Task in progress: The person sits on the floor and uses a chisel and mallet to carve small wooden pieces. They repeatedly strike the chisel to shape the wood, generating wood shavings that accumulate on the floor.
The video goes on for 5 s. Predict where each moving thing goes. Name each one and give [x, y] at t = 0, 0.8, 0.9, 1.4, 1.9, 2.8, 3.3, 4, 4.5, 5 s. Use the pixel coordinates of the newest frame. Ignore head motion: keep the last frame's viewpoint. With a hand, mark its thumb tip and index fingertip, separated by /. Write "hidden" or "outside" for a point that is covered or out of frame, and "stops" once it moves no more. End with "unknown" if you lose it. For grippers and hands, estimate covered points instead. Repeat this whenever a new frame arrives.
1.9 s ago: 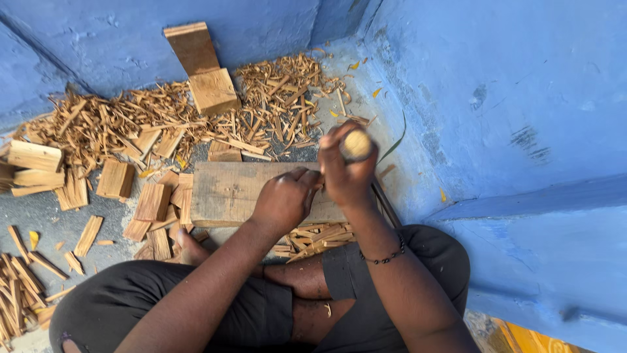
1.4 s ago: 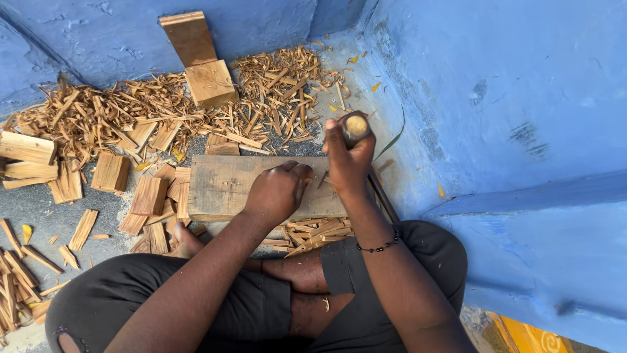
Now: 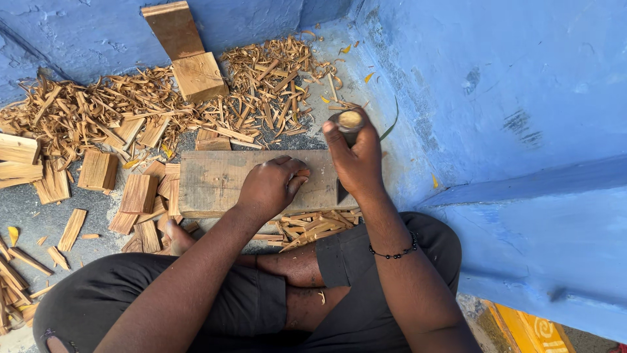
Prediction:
chisel with dark grip and wooden end: [346, 152] [341, 147] [339, 146] [337, 148] [338, 146] [345, 155] [362, 161] [339, 160] [351, 155] [361, 166]
small wood piece split into sticks: [300, 178] [301, 181] [301, 181] [300, 183] [301, 183] [306, 186] [310, 179] [307, 179] [309, 172] [311, 174]
right hand: [327, 124]/[332, 129] [316, 118]/[327, 133] [315, 120]/[325, 134] [310, 126]/[317, 137] [316, 125]/[319, 133] [319, 141]/[327, 140] [347, 164]/[351, 161] [314, 146]/[328, 148] [341, 143]/[350, 146] [346, 166]/[355, 162]

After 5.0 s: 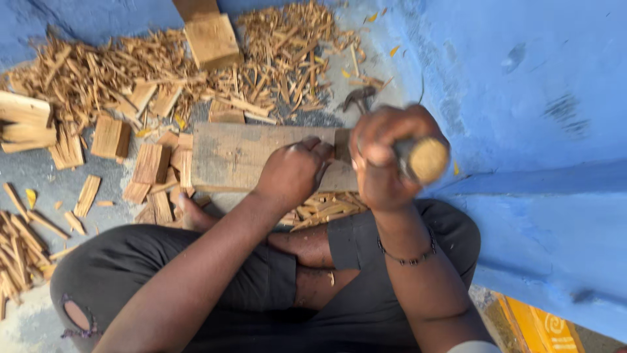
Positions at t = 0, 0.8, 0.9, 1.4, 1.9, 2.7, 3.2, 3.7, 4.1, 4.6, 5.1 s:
chisel with dark grip and wooden end: [387, 153] [351, 137] [350, 137] [358, 130] [365, 126] [364, 119] [343, 124] [366, 119] [393, 114] [375, 121] [371, 122]
small wood piece split into sticks: [327, 157] [322, 161] [319, 159] hidden hidden hidden [330, 226] [346, 245] [329, 153] stops
left hand: [322, 162]/[325, 156] [322, 161]/[319, 154] [315, 153]/[316, 145] [293, 297]/[283, 259] [327, 328]/[319, 317] [336, 328]/[322, 313] [328, 249]/[338, 226] [346, 252]/[356, 244] [334, 151]/[336, 147] [334, 157]/[333, 152] [333, 157]/[332, 152]
right hand: [371, 152]/[380, 148] [334, 104]/[341, 121] [333, 106]/[341, 121] [344, 99]/[350, 112] [359, 92]/[363, 107] [350, 93]/[356, 105] [317, 115]/[328, 122] [346, 103]/[359, 105] [381, 94]/[386, 103] [354, 105]/[361, 112] [349, 106]/[355, 115]

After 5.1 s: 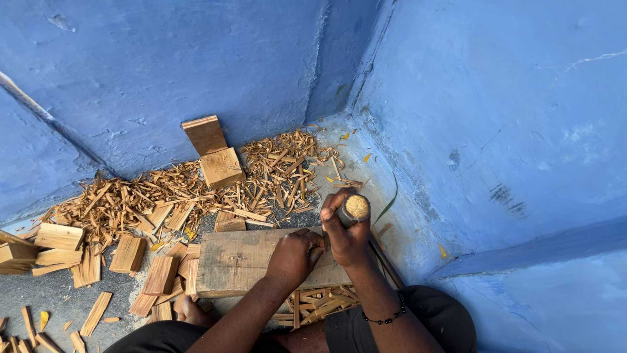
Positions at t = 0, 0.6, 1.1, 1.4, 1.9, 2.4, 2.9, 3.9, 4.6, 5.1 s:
chisel with dark grip and wooden end: [344, 222] [345, 217] [343, 221] [354, 225] [341, 232] [343, 230] [341, 219] [358, 211] [332, 223] [330, 221]
small wood piece split into sticks: [317, 246] [319, 248] [318, 248] [323, 244] [319, 252] [320, 250] [319, 252] [315, 237] [309, 234] [318, 311]
left hand: [322, 251]/[321, 246] [321, 250]/[321, 245] [320, 252]/[319, 247] [318, 251]/[318, 244] [322, 254]/[319, 252] [321, 250]/[319, 249] [319, 261]/[319, 249] [320, 248]/[315, 240] [309, 235]/[319, 235] [316, 326]/[311, 304]
right hand: [324, 211]/[331, 216] [326, 206]/[333, 211] [325, 211]/[330, 210] [334, 216]/[338, 215] [319, 221]/[331, 222] [324, 217]/[333, 215] [325, 206]/[334, 206] [334, 202]/[340, 206] [312, 230]/[314, 224] [306, 228]/[312, 225]

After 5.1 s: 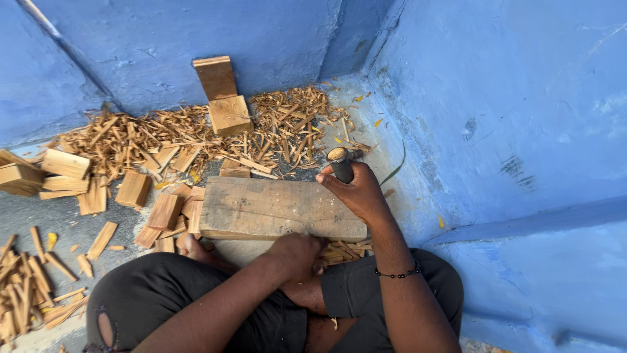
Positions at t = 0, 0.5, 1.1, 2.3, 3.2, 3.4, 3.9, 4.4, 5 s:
chisel with dark grip and wooden end: [344, 175] [335, 172] [334, 173] [375, 173] [349, 167] [354, 170] [367, 185] [359, 182] [363, 177]
small flat wooden slab: [164, 211] [164, 211] [164, 201] [320, 202] [327, 202] [330, 203] [328, 196] [322, 199] [322, 203]
left hand: [319, 273]/[314, 254] [158, 185]/[152, 187] [200, 205]/[201, 187] [321, 207]/[323, 197] [321, 209]/[324, 202] [321, 208]/[324, 201] [318, 205]/[324, 196] [319, 207]/[324, 201] [316, 214]/[324, 206]
right hand: [319, 179]/[325, 178] [313, 178]/[323, 176] [311, 180]/[321, 176] [366, 158]/[369, 164] [331, 153]/[337, 161] [334, 156]/[342, 162] [347, 174]/[355, 180] [342, 169]/[353, 170] [351, 158]/[358, 163]

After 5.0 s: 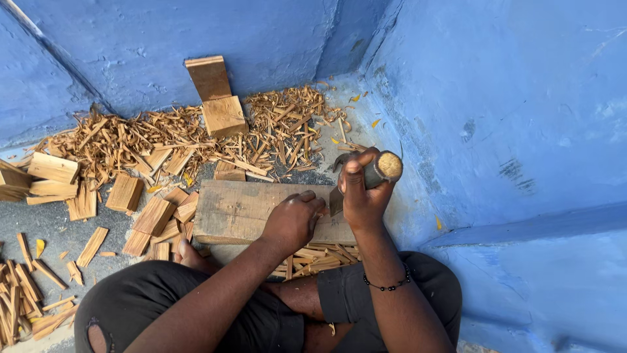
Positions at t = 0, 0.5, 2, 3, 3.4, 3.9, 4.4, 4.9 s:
chisel with dark grip and wooden end: [362, 181] [354, 184] [341, 193] [356, 176] [355, 177] [355, 180] [355, 182] [361, 179]
small flat wooden slab: [320, 210] [322, 210] [318, 211] [313, 212] [315, 214] [322, 217] [328, 222] [335, 233]
left hand: [314, 218]/[322, 211] [317, 217]/[321, 211] [317, 217]/[321, 206] [315, 212]/[314, 206] [317, 216]/[316, 209] [324, 223]/[324, 214] [330, 228]/[329, 220] [339, 239]/[337, 228]
right hand: [350, 162]/[357, 168] [335, 165]/[343, 172] [324, 175]/[332, 180] [346, 159]/[351, 158] [345, 158]/[349, 162] [343, 164]/[346, 160] [341, 164]/[345, 167] [347, 158]/[350, 160]

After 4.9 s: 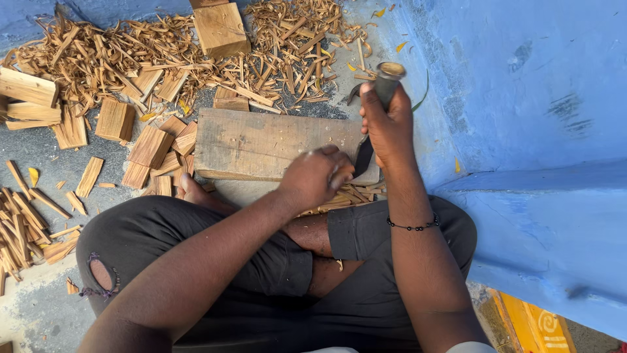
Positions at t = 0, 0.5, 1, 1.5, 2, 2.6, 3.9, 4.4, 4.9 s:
chisel with dark grip and wooden end: [377, 113] [402, 116] [410, 118] [401, 115] [388, 113] [383, 113] [385, 119] [385, 123] [368, 119]
small flat wooden slab: [344, 173] [349, 189] [342, 156] [347, 152] [339, 156] [339, 154] [339, 147] [340, 148] [336, 146]
left hand: [348, 178]/[346, 168] [347, 193]/[350, 184] [345, 157]/[344, 151] [347, 155]/[349, 148] [338, 159]/[343, 153] [338, 158]/[341, 150] [333, 150]/[337, 145] stops
right hand: [364, 87]/[367, 91] [392, 88]/[397, 100] [402, 91]/[403, 108] [383, 98]/[390, 108] [369, 90]/[369, 101] [364, 90]/[366, 99] [371, 97]/[375, 106] [370, 105]/[373, 114] [353, 104]/[361, 108]

